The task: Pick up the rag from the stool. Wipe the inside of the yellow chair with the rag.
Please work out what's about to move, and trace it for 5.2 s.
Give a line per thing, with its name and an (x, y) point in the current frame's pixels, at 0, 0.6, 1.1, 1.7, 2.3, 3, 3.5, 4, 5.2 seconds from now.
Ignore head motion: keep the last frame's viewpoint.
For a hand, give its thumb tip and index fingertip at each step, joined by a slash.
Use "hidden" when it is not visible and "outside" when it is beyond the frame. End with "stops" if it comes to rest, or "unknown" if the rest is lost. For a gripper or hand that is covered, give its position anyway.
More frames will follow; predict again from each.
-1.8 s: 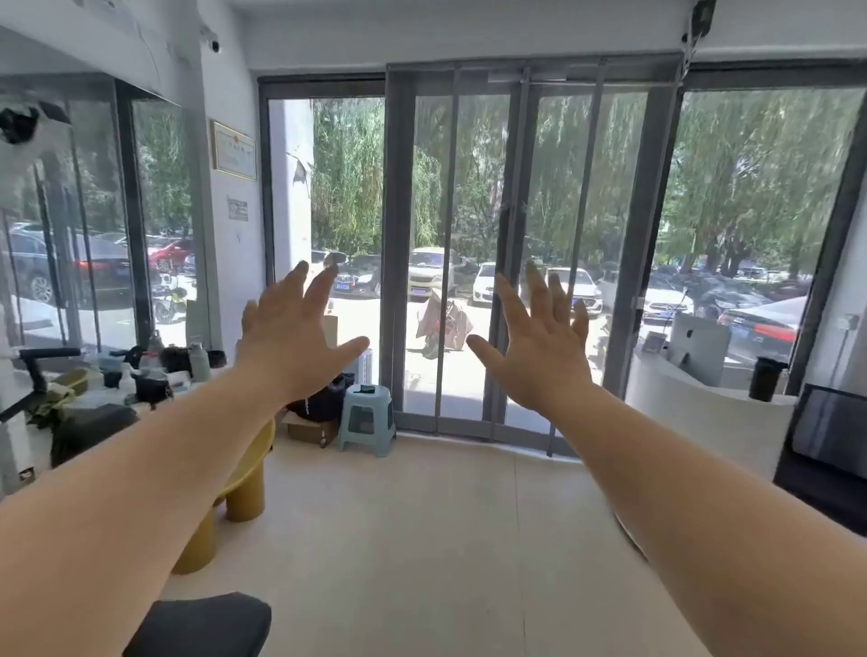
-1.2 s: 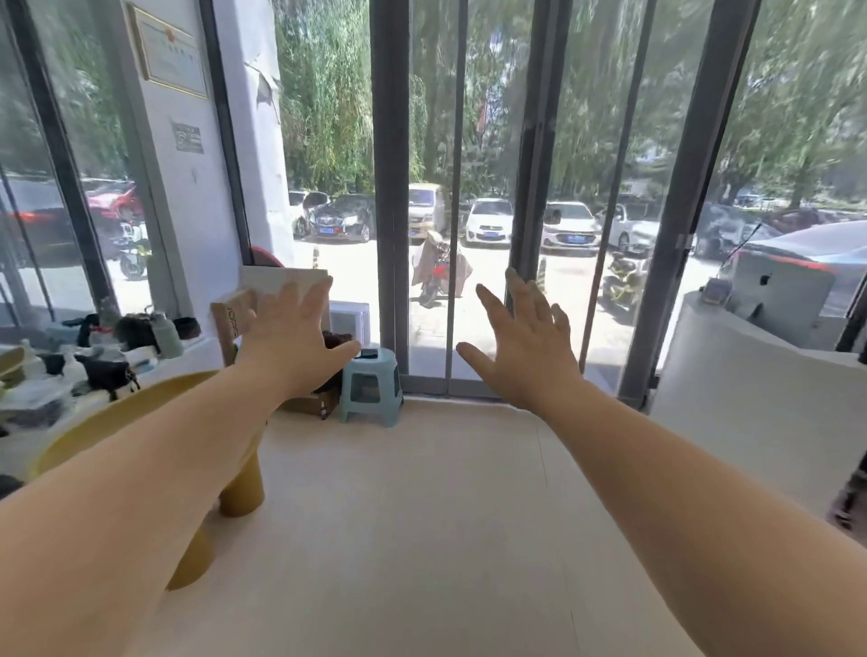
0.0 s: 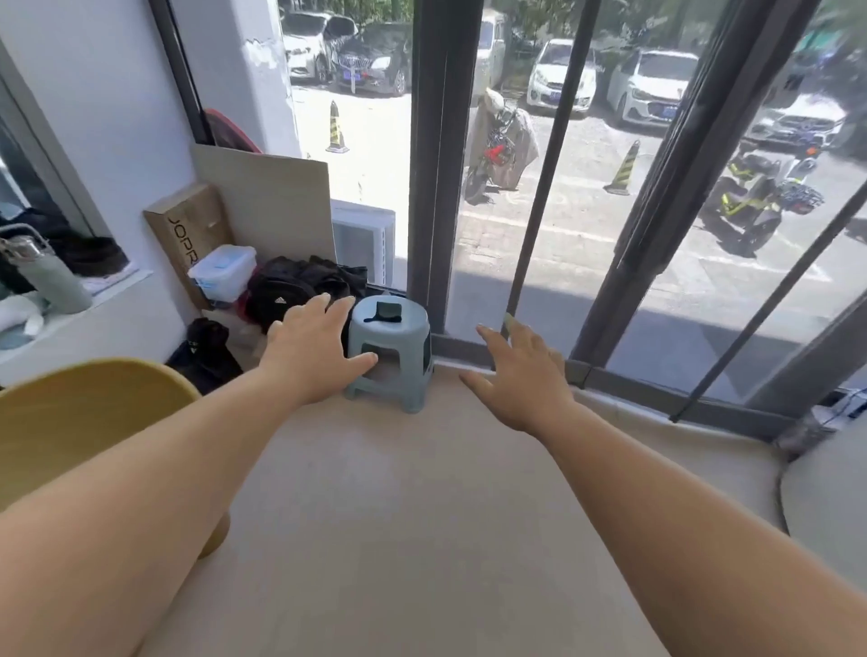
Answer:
dark green rag with black trim: (389, 312) (389, 312) (389, 312) (386, 311) (391, 314) (339, 208) (337, 235) (254, 342) outside
left hand: (375, 353)/(348, 293) (391, 272)/(370, 253) (368, 262)/(357, 260) (373, 310)/(369, 314) (380, 309)/(380, 310) (340, 208)/(338, 201) (320, 235)/(315, 229) (227, 337)/(220, 324) outside
right hand: (463, 366)/(482, 322) (432, 268)/(436, 255) (405, 269)/(413, 266) (388, 312)/(391, 307) (397, 313)/(396, 315) (338, 205)/(336, 208) (341, 231)/(331, 226) (259, 317)/(247, 322) outside

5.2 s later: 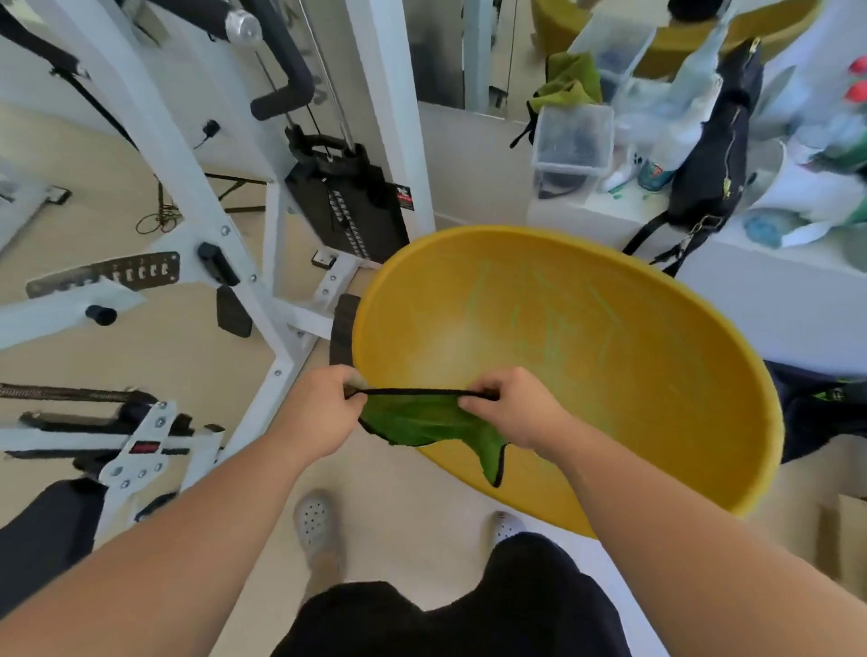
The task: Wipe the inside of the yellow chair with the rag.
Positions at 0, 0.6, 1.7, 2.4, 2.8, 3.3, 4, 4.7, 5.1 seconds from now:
dark green rag with black trim: (431, 420) (465, 356) (453, 416) (441, 422) (443, 373) (479, 386) (465, 371) (474, 350) (409, 365)
left hand: (359, 392)/(367, 388) (420, 350)/(426, 349) (386, 393)/(375, 360) (375, 393)/(353, 349) (376, 394)/(352, 356) (372, 385)/(353, 350) (376, 391)/(353, 353) (373, 396)/(351, 356) (373, 382)/(355, 348)
right hand: (463, 395)/(465, 405) (479, 391)/(474, 388) (422, 390)/(456, 370) (415, 413)/(428, 385) (411, 350)/(439, 328) (448, 368)/(473, 343) (440, 357)/(463, 332) (445, 329)/(477, 312) (390, 359)/(399, 329)

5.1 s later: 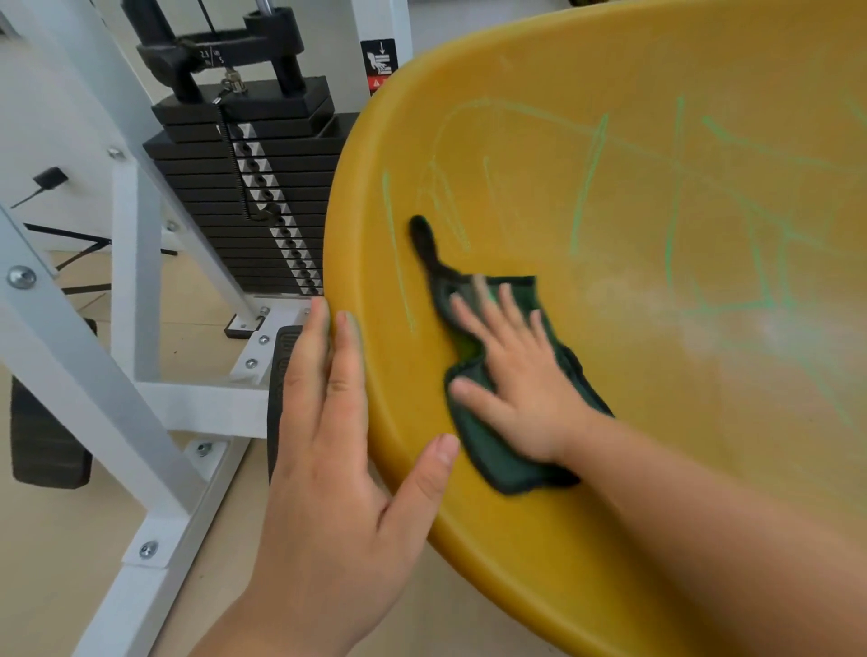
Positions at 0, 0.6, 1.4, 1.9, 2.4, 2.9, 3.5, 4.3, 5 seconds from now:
dark green rag with black trim: (515, 382) (493, 375) (465, 239) (470, 221) (621, 337) (424, 240) (515, 341) (708, 434) (718, 435)
left hand: (453, 436)/(354, 306) (384, 387)/(337, 307) (382, 390)/(342, 312) (374, 381)/(337, 307) (399, 410)/(334, 302) (359, 398)/(328, 304) (340, 405)/(328, 307) (530, 448)/(475, 333) (613, 537)/(563, 456)
right hand: (453, 377)/(455, 294) (423, 376)/(423, 284) (381, 176)/(435, 115) (410, 146)/(443, 100) (551, 300)/(584, 264) (350, 182)/(369, 91) (451, 357)/(447, 293) (590, 419)/(609, 371) (620, 434)/(634, 374)

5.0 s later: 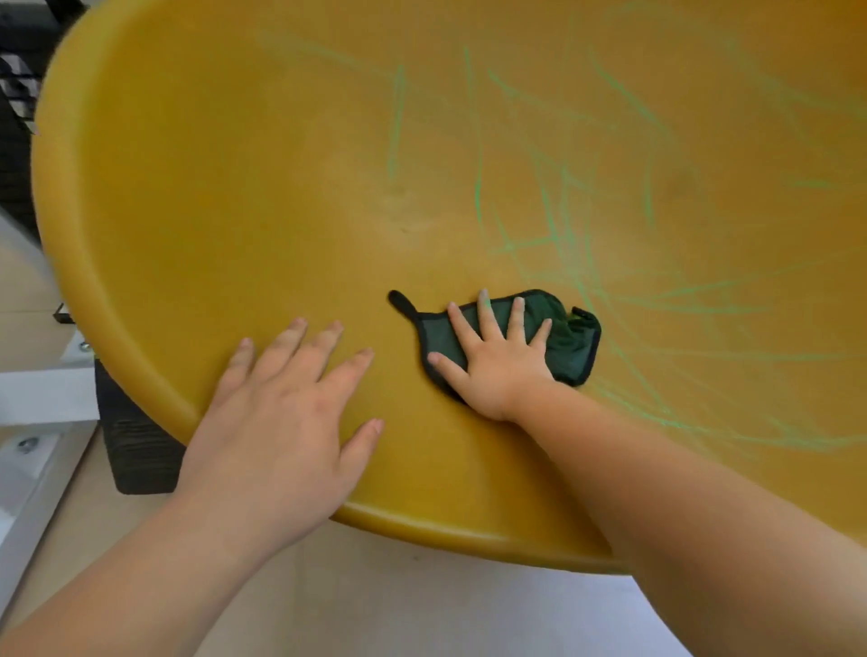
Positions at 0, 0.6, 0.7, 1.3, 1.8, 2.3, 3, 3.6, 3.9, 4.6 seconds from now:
dark green rag with black trim: (508, 345) (656, 399) (625, 399) (791, 353) (588, 476) (598, 375) (546, 346) (669, 361) (562, 287) (677, 368)
left hand: (377, 424)/(356, 371) (436, 435)/(409, 384) (444, 441)/(415, 398) (478, 433)/(461, 369) (436, 410)/(413, 381) (411, 413)/(393, 386) (370, 405)/(356, 379) (363, 396)/(343, 374) (337, 391)/(320, 363) (367, 420)/(350, 383)
right hand: (429, 355)/(449, 304) (562, 410)/(579, 349) (531, 414)/(546, 355) (665, 349)/(710, 306) (535, 512)/(494, 456) (509, 390)/(523, 338) (458, 341)/(479, 301) (582, 351)/(610, 312) (487, 275)/(509, 241) (604, 375)/(618, 326)

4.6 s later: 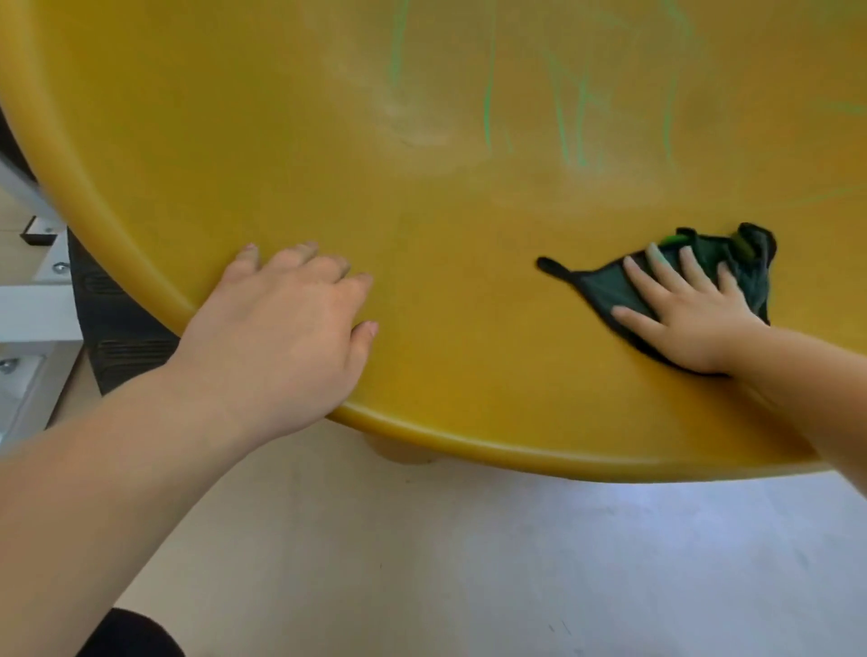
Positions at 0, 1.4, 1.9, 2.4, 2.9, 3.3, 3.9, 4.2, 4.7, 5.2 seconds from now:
dark green rag with black trim: (684, 295) (599, 223) (580, 206) (579, 281) (702, 368) (786, 304) (801, 446) (835, 490) outside outside
left hand: (371, 326)/(352, 294) (309, 292)/(272, 278) (315, 294)/(282, 286) (469, 299)/(441, 286) (631, 319)/(614, 268) (684, 336)/(642, 277) (720, 424)/(673, 344) (816, 395)/(741, 329) (840, 394)/(769, 344) (839, 385)/(768, 346)
right hand: (611, 299)/(626, 256) (521, 221)/(579, 180) (502, 215)/(546, 172) (541, 314)/(541, 262) (664, 412)/(639, 347) (704, 354)/(749, 263) (726, 472)/(783, 358) (765, 512)/(797, 407) (841, 482)/outside outside

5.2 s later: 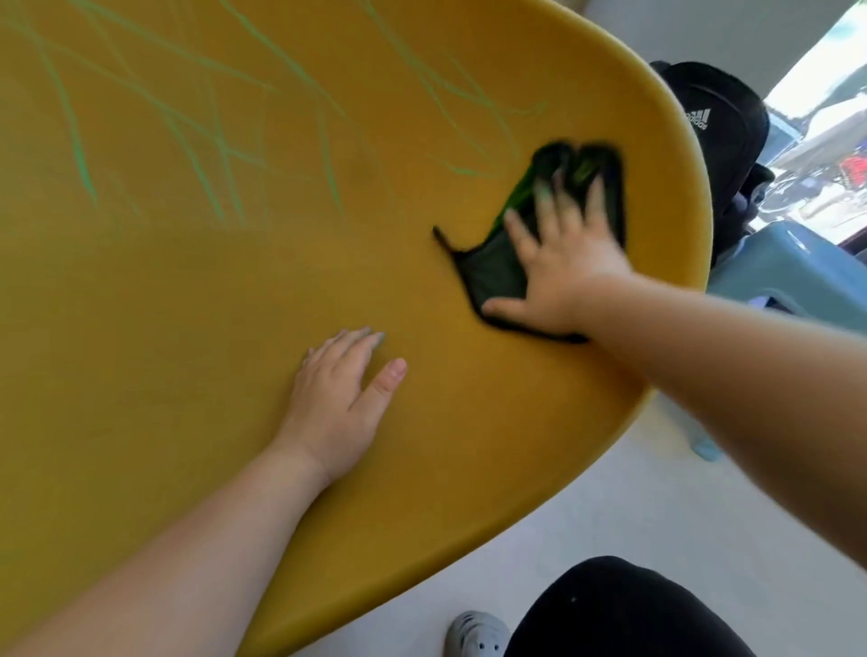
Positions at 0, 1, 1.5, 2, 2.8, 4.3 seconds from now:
dark green rag with black trim: (549, 247) (560, 202) (419, 332) (414, 285) (416, 293) (477, 99)
left hand: (402, 362)/(383, 331) (314, 326)/(340, 321) (322, 331)/(296, 317) (327, 337)/(294, 314) (321, 328)/(282, 305) (275, 316)/(209, 282)
right hand: (478, 305)/(511, 208) (500, 258)/(528, 156) (378, 363)/(399, 278) (357, 315)/(400, 236) (388, 337)/(392, 246) (427, 164)/(459, 56)

